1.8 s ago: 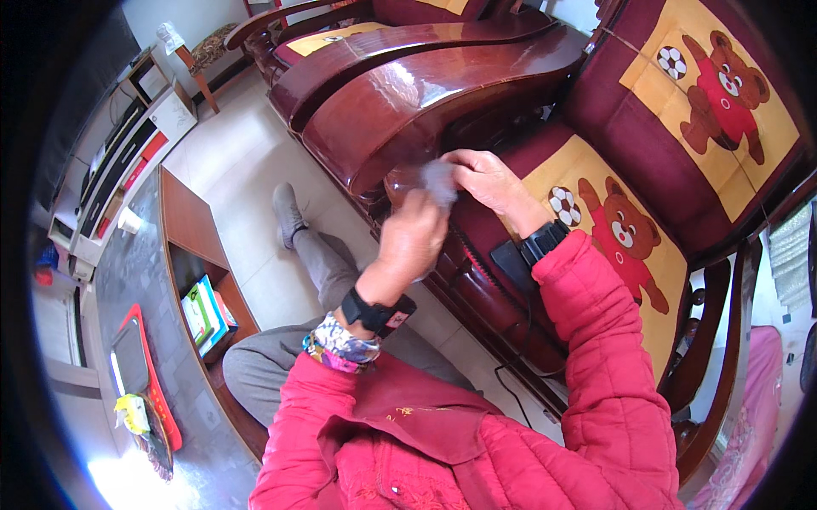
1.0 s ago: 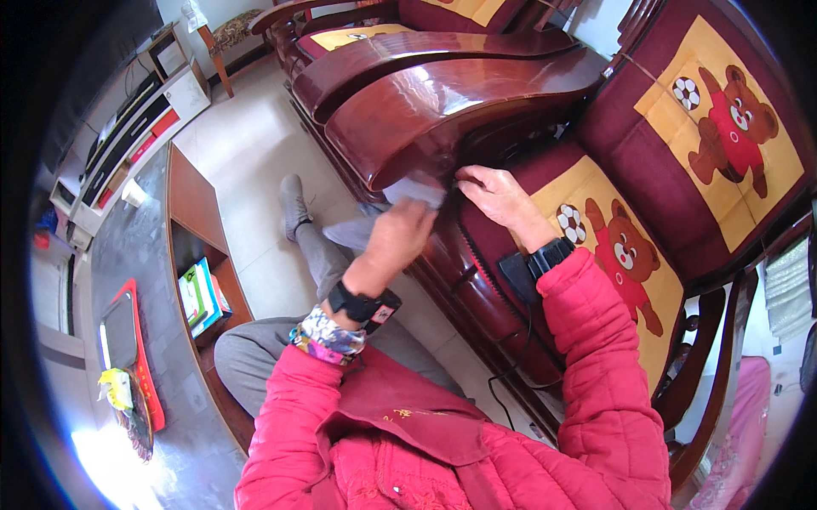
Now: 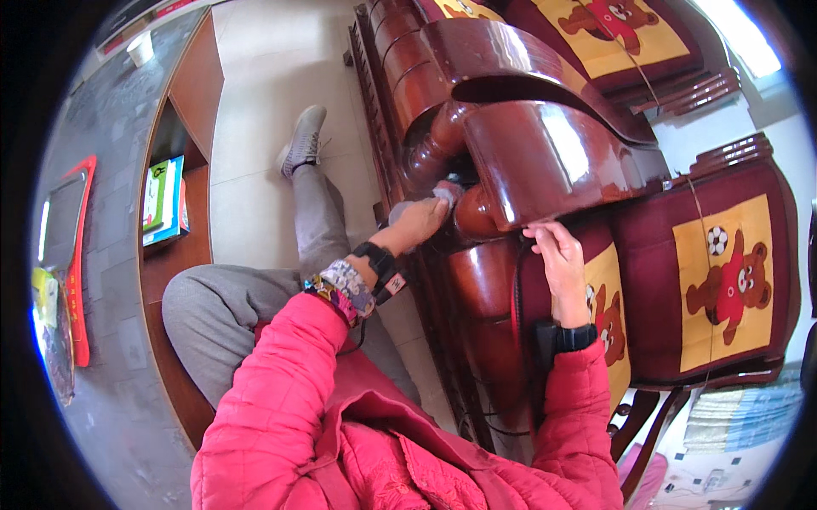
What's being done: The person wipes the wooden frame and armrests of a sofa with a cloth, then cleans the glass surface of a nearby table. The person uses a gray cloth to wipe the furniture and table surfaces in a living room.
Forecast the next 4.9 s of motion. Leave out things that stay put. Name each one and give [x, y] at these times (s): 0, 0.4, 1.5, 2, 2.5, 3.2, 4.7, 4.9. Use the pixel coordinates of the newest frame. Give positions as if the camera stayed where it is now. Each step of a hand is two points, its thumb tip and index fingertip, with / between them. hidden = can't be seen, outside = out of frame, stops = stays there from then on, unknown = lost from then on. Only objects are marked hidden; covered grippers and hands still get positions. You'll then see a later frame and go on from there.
gray cleaning cloth: [440, 198] [400, 172] hidden [438, 195] [450, 203] [394, 236] [357, 131] [380, 139]
left hand: [449, 204]/[445, 204] [409, 173]/[402, 182] [464, 196]/[474, 193] [429, 205]/[448, 202] [439, 212]/[443, 205] [400, 212]/[399, 214] [367, 96]/[370, 101] [381, 109]/[383, 109]
right hand: [538, 232]/[529, 225] [545, 241]/[540, 232] [545, 267]/[557, 244] [541, 251]/[548, 230] [547, 238]/[542, 224] [541, 226]/[533, 225] [528, 201]/[521, 203] [532, 207]/[524, 208]

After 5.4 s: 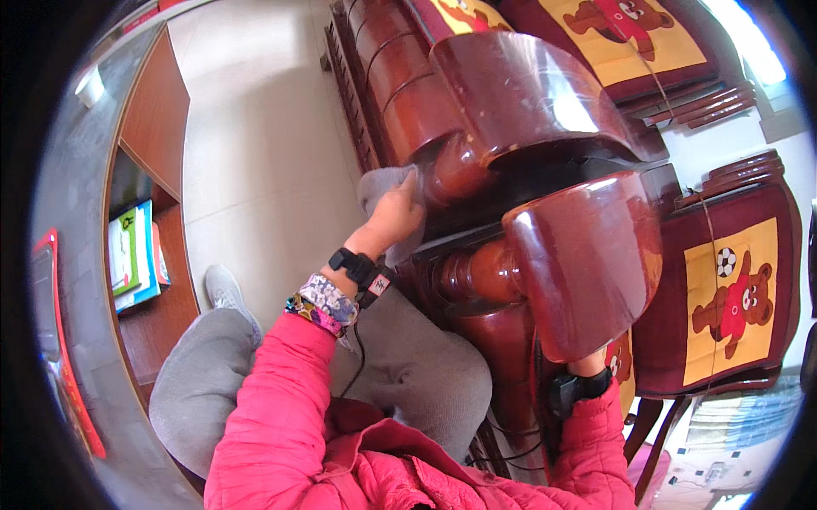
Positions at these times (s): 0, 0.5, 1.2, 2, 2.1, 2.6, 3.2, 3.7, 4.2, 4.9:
gray cleaning cloth: [387, 194] [435, 223] [430, 147] [401, 210] [394, 202] [383, 218] [376, 228] [399, 194] [400, 200] [396, 213]
left hand: [413, 208]/[410, 174] [432, 226]/[438, 205] [451, 175]/[454, 147] [405, 205]/[402, 191] [399, 219]/[396, 207] [385, 198]/[379, 207] [383, 199]/[379, 192] [388, 197]/[396, 181] [403, 198]/[402, 177] [404, 197]/[407, 179]
right hand: [571, 304]/[574, 282] [569, 298]/[573, 272] [569, 304]/[575, 278] [567, 302]/[575, 275] [568, 296]/[576, 268] [567, 289]/[571, 266] unknown

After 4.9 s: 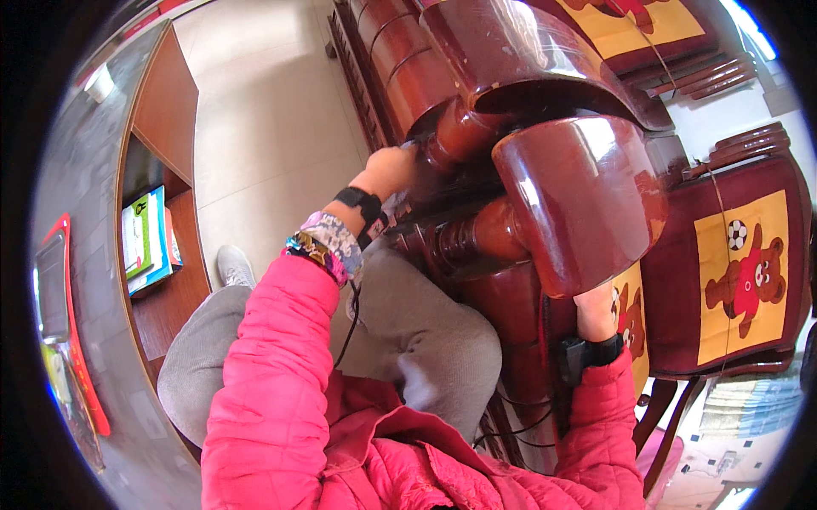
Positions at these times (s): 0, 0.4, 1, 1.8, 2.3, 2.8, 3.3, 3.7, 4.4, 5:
gray cleaning cloth: [403, 185] [400, 172] [392, 206] [398, 192] [401, 181] [424, 197] [399, 197] [377, 203] [388, 224] [396, 240]
left hand: [410, 169]/[413, 152] [401, 176]/[412, 145] [410, 168]/[412, 159] [407, 170]/[411, 157] [402, 167]/[404, 143] [427, 214]/[440, 196] [461, 207]/[470, 203] [454, 202]/[459, 198] [473, 198]/[478, 194] [416, 191]/[420, 186]

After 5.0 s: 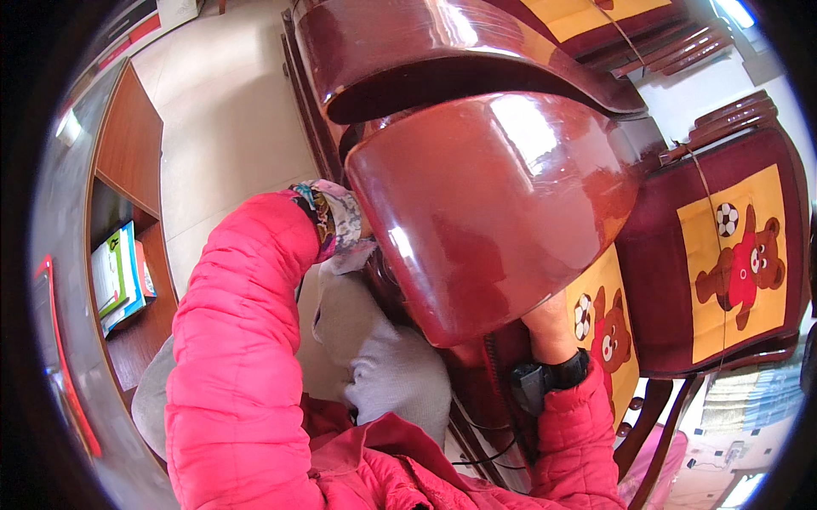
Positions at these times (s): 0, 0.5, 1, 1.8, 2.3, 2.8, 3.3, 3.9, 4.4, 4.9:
gray cleaning cloth: [351, 259] [350, 260] [339, 225] [306, 204] [328, 249] [330, 186] [337, 253] [335, 184] [348, 209] [335, 163]
left hand: [367, 207]/[372, 201] [387, 213]/[393, 207] [383, 230]/[390, 222] [340, 197]/[344, 190] [323, 226]/[330, 216] [340, 199]/[335, 187] [369, 270]/[367, 259] [358, 197]/[360, 191] [357, 251]/[364, 235] [336, 192]/[344, 165]
right hand: [518, 267]/[507, 256] [516, 256]/[510, 255] [520, 255]/[511, 254] [527, 275]/[531, 245] [531, 269]/[533, 243] [550, 303]/[558, 273] [527, 240]/[517, 232] [519, 239]/[507, 228] [521, 243]/[509, 241] [532, 275]/[534, 248]

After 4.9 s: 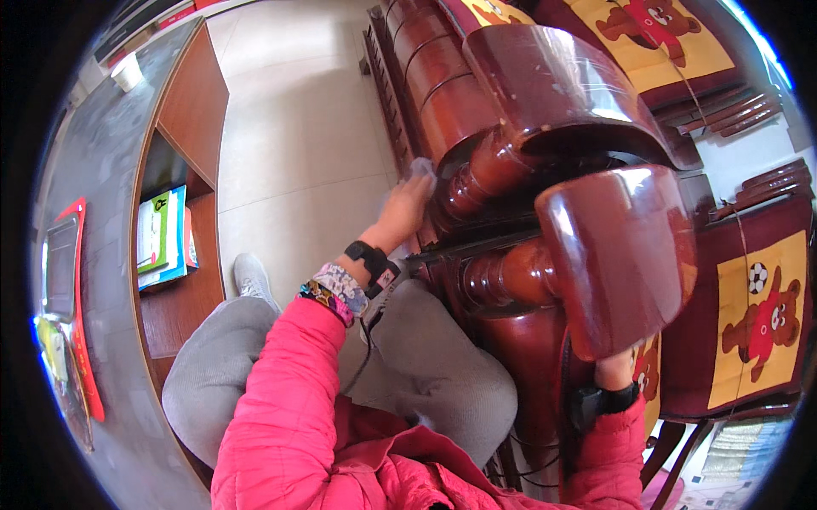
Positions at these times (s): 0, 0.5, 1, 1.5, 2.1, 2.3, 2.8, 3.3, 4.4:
gray cleaning cloth: [421, 172] [395, 107] [409, 217] [381, 148] [407, 254] [298, 211] [142, 380] [133, 160] [125, 335]
left hand: [418, 200]/[430, 175] [400, 127]/[409, 111] [416, 228]/[418, 212] [400, 166]/[405, 153] [400, 217]/[418, 201] [253, 171]/[297, 118] [149, 426]/[126, 395] [126, 200]/[124, 172] [135, 375]/[124, 350]
right hand: [602, 309]/[606, 285] [606, 334]/[614, 312] [600, 313]/[608, 287] [612, 333]/[620, 311] [593, 266]/[584, 253] [588, 259]/[579, 256] [586, 256]/[578, 251] [606, 288]/[608, 276] [225, 366]/[214, 340]

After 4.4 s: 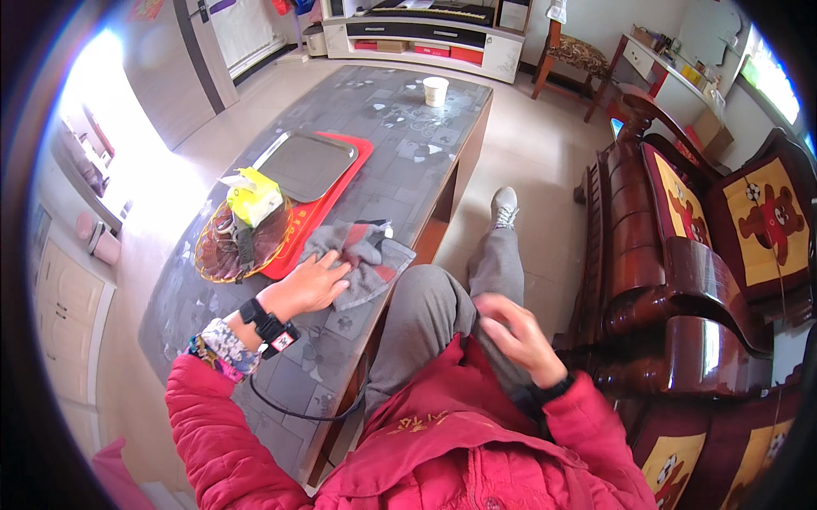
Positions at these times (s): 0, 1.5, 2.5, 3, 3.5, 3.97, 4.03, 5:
gray cleaning cloth: [361, 259] [398, 222] [370, 127] [295, 166] [369, 172] [390, 185] [407, 165] [392, 191]
red tray with metal tray, basket and tissues: [288, 195] [278, 267] [255, 330] [254, 328] [255, 327] [251, 302] [254, 289] [291, 190]
left hand: [342, 286]/[347, 266] [243, 371]/[241, 361] [241, 447]/[212, 428] [239, 449]/[211, 428] [231, 440]/[205, 425] [239, 419]/[205, 398] [240, 404]/[208, 382] [303, 277]/[291, 259]
right hand: [484, 327]/[483, 311] [395, 257]/[379, 242] [354, 156]/[357, 141] [296, 175]/[295, 170] [372, 204]/[364, 187] [398, 205]/[394, 190] [402, 197]/[400, 180] [390, 224]/[387, 203]

